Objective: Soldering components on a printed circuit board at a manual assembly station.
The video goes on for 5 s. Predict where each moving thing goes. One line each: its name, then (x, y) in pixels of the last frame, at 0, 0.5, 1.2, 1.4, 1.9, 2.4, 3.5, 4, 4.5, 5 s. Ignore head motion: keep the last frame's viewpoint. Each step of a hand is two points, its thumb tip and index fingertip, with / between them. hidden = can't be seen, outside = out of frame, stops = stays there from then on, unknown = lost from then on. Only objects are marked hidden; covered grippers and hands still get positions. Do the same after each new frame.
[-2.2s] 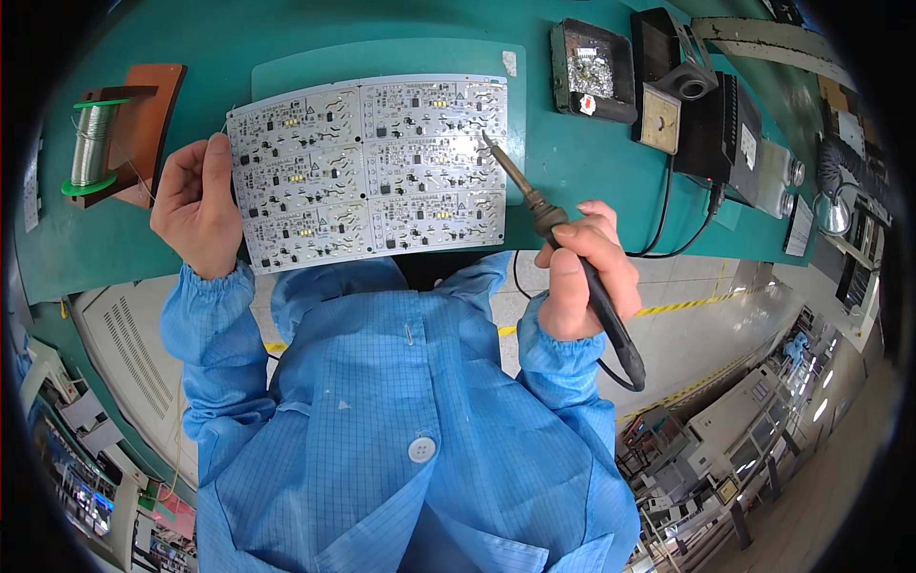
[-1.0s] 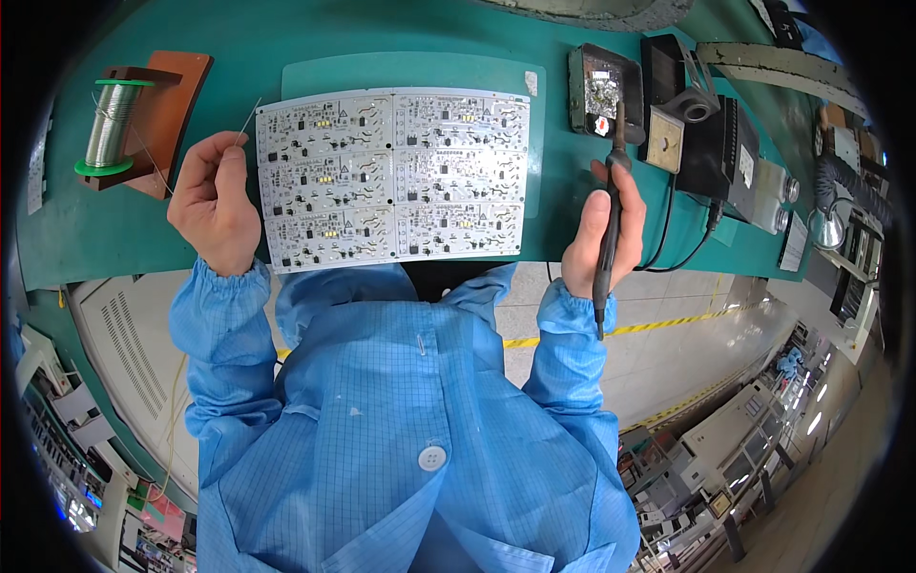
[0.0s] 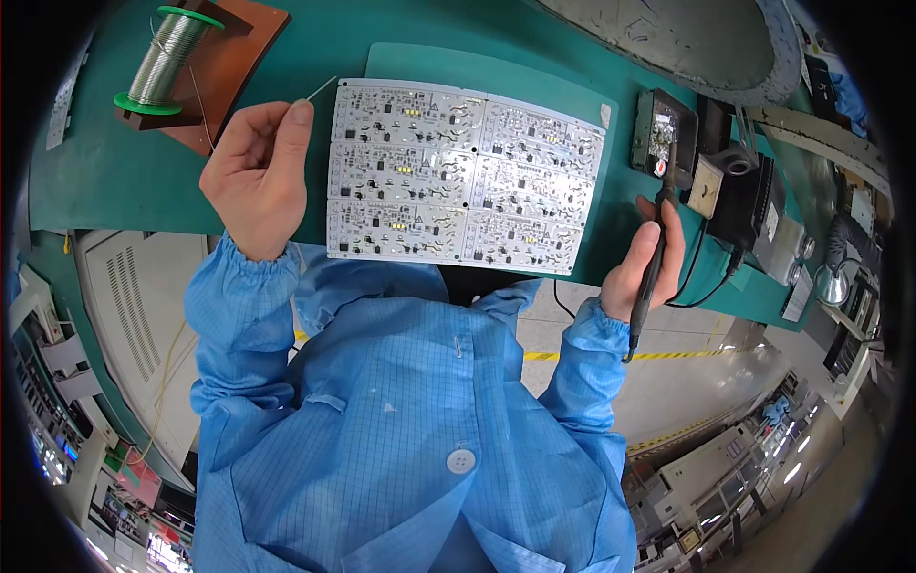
soldering iron with black handle: (658, 229) (661, 226) (659, 222) (651, 221) (663, 227) (675, 266) (654, 264) (653, 269) (655, 274) (668, 269)
white circuit board panel: (469, 178) (469, 178) (469, 178) (469, 178) (477, 162) (495, 237) (480, 269) (462, 257) (485, 271) (536, 268)
strand of solder wire: (315, 93) (320, 91) (305, 78) (300, 68) (298, 50) (315, 47) stops
left hand: (299, 107)/(292, 104) (314, 113)/(309, 116) (294, 120)/(307, 85) (290, 119)/(309, 86) (370, 154)/(326, 122) (355, 240)/(275, 238) (362, 205)/(349, 149) (296, 173)/(293, 112) (379, 209)/(359, 144) (517, 243)/(488, 176)
right hand: (653, 227)/(666, 202) (658, 228)/(673, 205) (655, 222)/(674, 200) (641, 218)/(660, 194) (610, 223)/(672, 211) (586, 282)/(674, 267) (572, 266)/(631, 267) (582, 263)/(630, 273) (580, 266)/(628, 280) (618, 264)/(652, 268)

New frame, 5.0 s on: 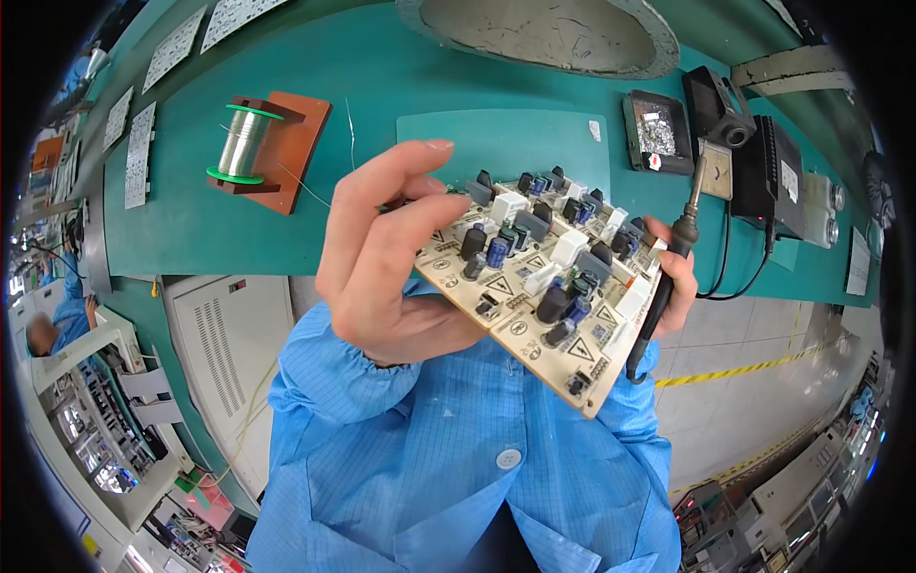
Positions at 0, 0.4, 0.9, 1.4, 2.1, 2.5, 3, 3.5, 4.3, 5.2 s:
soldering iron with black handle: (678, 251) (678, 244) (676, 242) (674, 233) (668, 233) (658, 221) (743, 286) (685, 236) (635, 219) (631, 214)
white circuit board panel: (541, 265) (542, 257) (533, 248) (507, 243) (507, 247) (471, 223) (482, 248) (476, 253) outside outside
left hand: (506, 240)/(453, 192) (510, 224)/(455, 187) (491, 221)/(436, 187) (452, 220)/(400, 188) (400, 262)/(398, 230) (414, 231)/(379, 186) (400, 229)/(340, 202) (355, 197)/(324, 176) outside outside
right hand: (631, 257)/(663, 253) (638, 247)/(664, 244) (632, 241)/(662, 238) (632, 238)/(656, 233) (617, 235)/(644, 228) (587, 237)/(622, 227) (650, 316)/(721, 296) (604, 272)/(669, 240) (601, 232)/(626, 211) (597, 236)/(619, 213)

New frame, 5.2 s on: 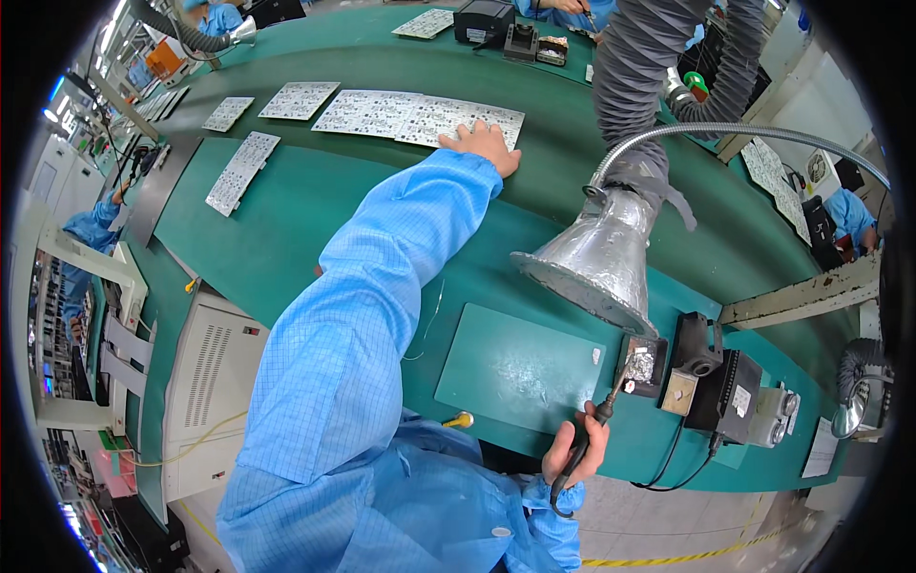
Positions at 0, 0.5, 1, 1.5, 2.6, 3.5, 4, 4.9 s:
soldering iron with black handle: (600, 418) (602, 416) (604, 419) (603, 412) (621, 502) (554, 436) (569, 433) (537, 449)
white circuit board panel: (458, 123) (379, 105) (343, 103) stops
white circuit board panel: (242, 172) (242, 172) (242, 172) (241, 166) (631, 385) (522, 375) stops
strand of solder wire: (435, 309) (435, 309) (435, 309) (435, 309) (435, 309) (480, 437) (478, 419) (483, 391)
white circuit board panel: (362, 113) (306, 104) (288, 102) stops
left hand: (508, 154)/(489, 128) (412, 125)/(402, 118) (299, 144)/(281, 135) (238, 193)/(230, 186) (457, 349)/(450, 324) (460, 433)/(468, 428) (458, 430)/(466, 426) (468, 394)/(473, 393)
right hand: (570, 428)/(591, 416) (573, 427)/(593, 415) (576, 427)/(598, 416) (578, 419)/(599, 407) (611, 471)/(650, 464) (516, 460)/(539, 439) (532, 446)/(555, 429) (528, 451)/(538, 438)

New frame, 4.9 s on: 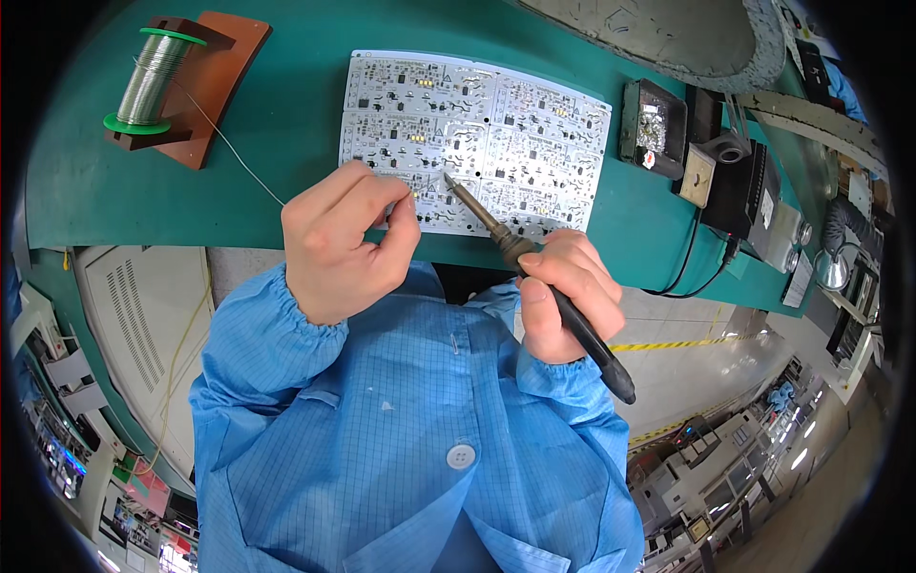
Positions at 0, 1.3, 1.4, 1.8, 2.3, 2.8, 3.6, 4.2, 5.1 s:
soldering iron with black handle: (538, 278) (573, 285) (593, 280) (639, 230) (634, 226) (611, 221) (618, 218) (594, 237) (494, 275)
strand of solder wire: (418, 191) (337, 144) (324, 132) (334, 121) (332, 132) (322, 134) (337, 165) (341, 174) (340, 200)
left hand: (396, 202)/(403, 198) (321, 174)/(321, 163) (307, 160)/(311, 147) (314, 134)/(320, 125) (328, 137)/(323, 146) (315, 146)/(318, 153) (328, 175)/(327, 179) (333, 188)/(329, 187) (322, 209)/(323, 199)
right hand: (525, 285)/(534, 257) (560, 282)/(565, 262) (586, 284)/(590, 262) (630, 236)/(645, 214) (621, 234)/(642, 216) (588, 230)/(618, 212) (575, 226)/(620, 200) (573, 268)/(595, 231) (481, 301)/(499, 284)

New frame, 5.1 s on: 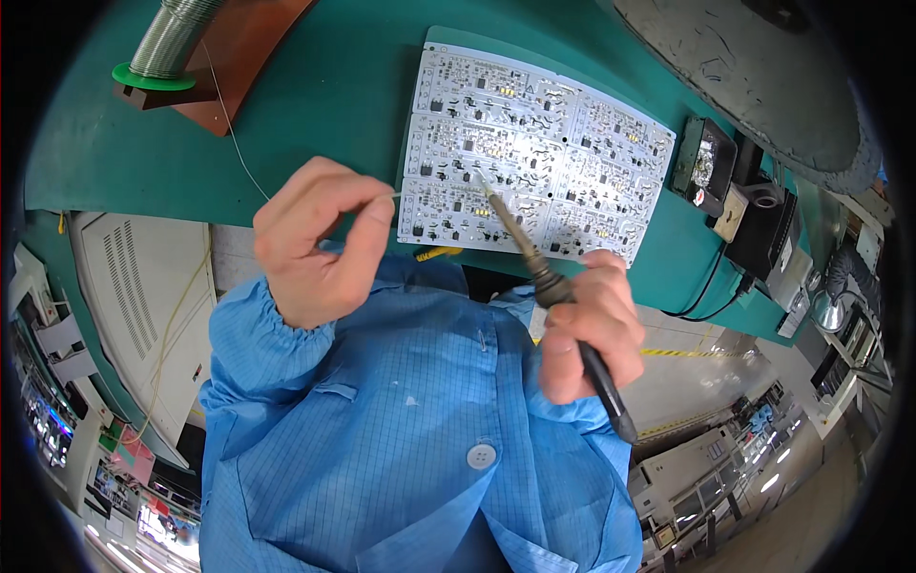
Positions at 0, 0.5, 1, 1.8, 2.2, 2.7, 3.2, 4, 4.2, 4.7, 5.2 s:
soldering iron with black handle: (558, 301) (514, 305) (503, 303) (705, 272) (689, 259) (645, 250) (632, 248) (669, 250) (669, 250) (668, 248) (660, 260)
strand of solder wire: (399, 195) (409, 205) (410, 202) (399, 158) (405, 135) (400, 148) (405, 150) (398, 144) (397, 144) (395, 140) (407, 137)
left hand: (371, 200)/(377, 190) (393, 214)/(387, 214) (392, 211)/(389, 211) (378, 177)/(377, 172) (380, 158)/(382, 151) (370, 162)/(379, 146) (386, 160)/(382, 150) (380, 156)/(376, 151) (370, 154)/(375, 146) (366, 150)/(372, 141) (390, 150)/(387, 148)
right hand: (543, 327)/(561, 310) (501, 314)/(507, 309) (488, 311)/(492, 308) (687, 286)/(706, 260) (678, 271)/(696, 247) (614, 282)/(653, 244) (591, 283)/(637, 244) (641, 253)/(683, 239) (640, 252)/(682, 238) (637, 250)/(681, 237) (632, 295)/(668, 259)

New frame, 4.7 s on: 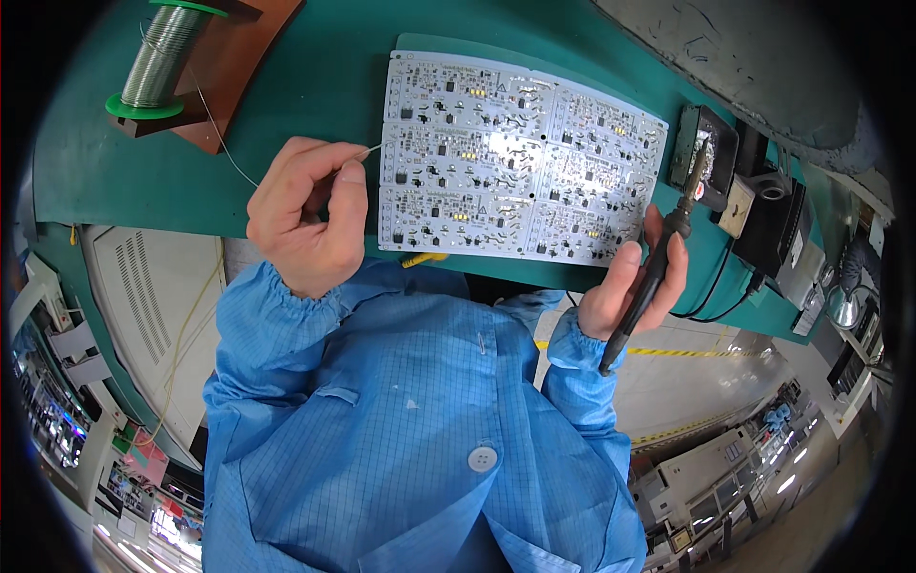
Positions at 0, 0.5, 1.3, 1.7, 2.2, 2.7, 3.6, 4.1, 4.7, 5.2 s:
soldering iron with black handle: (667, 244) (655, 257) (513, 248) (551, 254) (691, 255) (685, 253) (646, 247) (669, 271) (604, 323) (606, 322)
strand of solder wire: (375, 148) (386, 144) (405, 136) (395, 144) (380, 125) (381, 123) (352, 122) (238, 116) (513, 208) (514, 209)
left hand: (348, 160)/(353, 151) (371, 158)/(367, 156) (391, 150)/(383, 157) (381, 154)/(374, 158) (371, 134)/(367, 140) (371, 137)/(362, 145) (348, 133)/(341, 132) (349, 152)/(352, 139) (486, 217)/(499, 218) (490, 221)/(501, 223)
right hand: (634, 246)/(681, 231) (626, 295)/(664, 255) (491, 262)/(496, 233) (542, 278)/(553, 239) (686, 278)/(706, 250) (674, 265)/(698, 237) (602, 244)/(656, 227) (647, 286)/(676, 253) (592, 320)/(604, 310) (593, 323)/(613, 308)

